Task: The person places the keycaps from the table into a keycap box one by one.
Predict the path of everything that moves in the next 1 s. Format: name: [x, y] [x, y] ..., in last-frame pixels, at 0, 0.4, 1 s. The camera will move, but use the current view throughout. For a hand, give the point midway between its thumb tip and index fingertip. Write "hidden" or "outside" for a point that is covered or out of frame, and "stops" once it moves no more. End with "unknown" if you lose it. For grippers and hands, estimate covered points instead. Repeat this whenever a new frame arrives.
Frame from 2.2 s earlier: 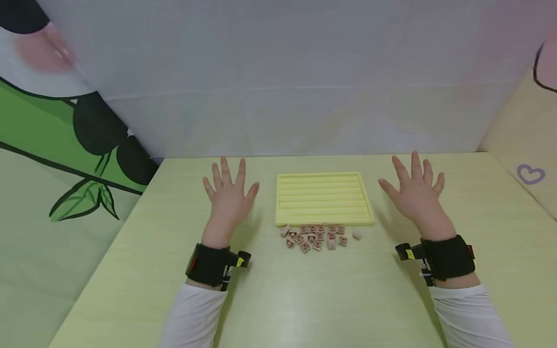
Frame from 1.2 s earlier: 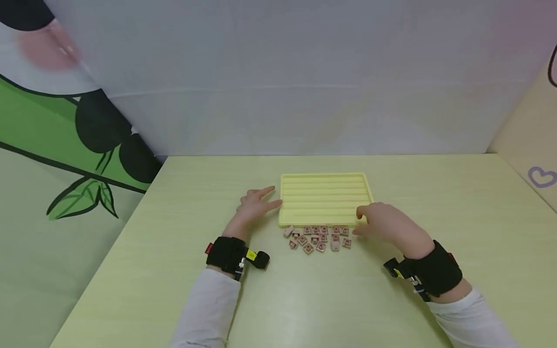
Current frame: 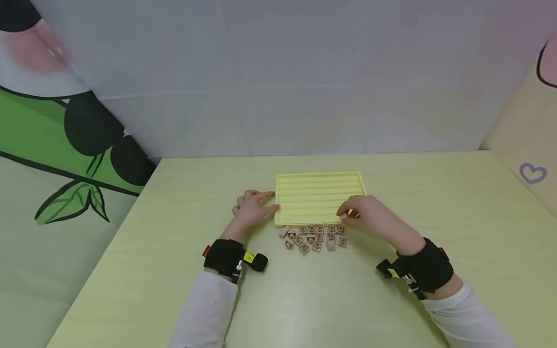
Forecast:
small pink keycap: [344, 216] [343, 204] [345, 207]
right hand: [332, 218] [332, 207] [330, 212]

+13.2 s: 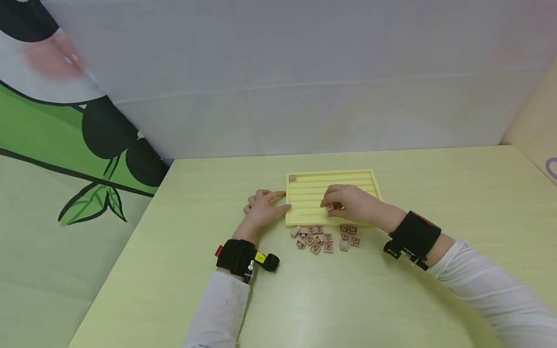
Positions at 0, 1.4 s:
small pink keycap: [329, 207] [313, 174]
right hand: [316, 211] [303, 176]

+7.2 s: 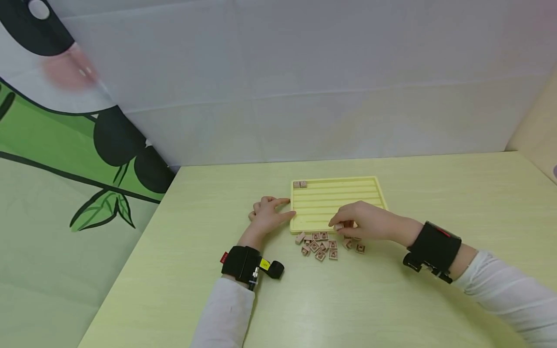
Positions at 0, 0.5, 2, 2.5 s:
small pink keycap: [339, 227] [339, 211] [341, 193] [334, 172]
right hand: [326, 230] [326, 214] [331, 195] [324, 175]

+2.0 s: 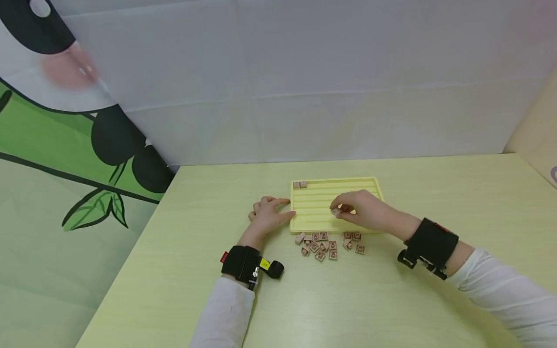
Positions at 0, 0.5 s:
small pink keycap: [336, 212] [332, 189]
right hand: [326, 213] [321, 191]

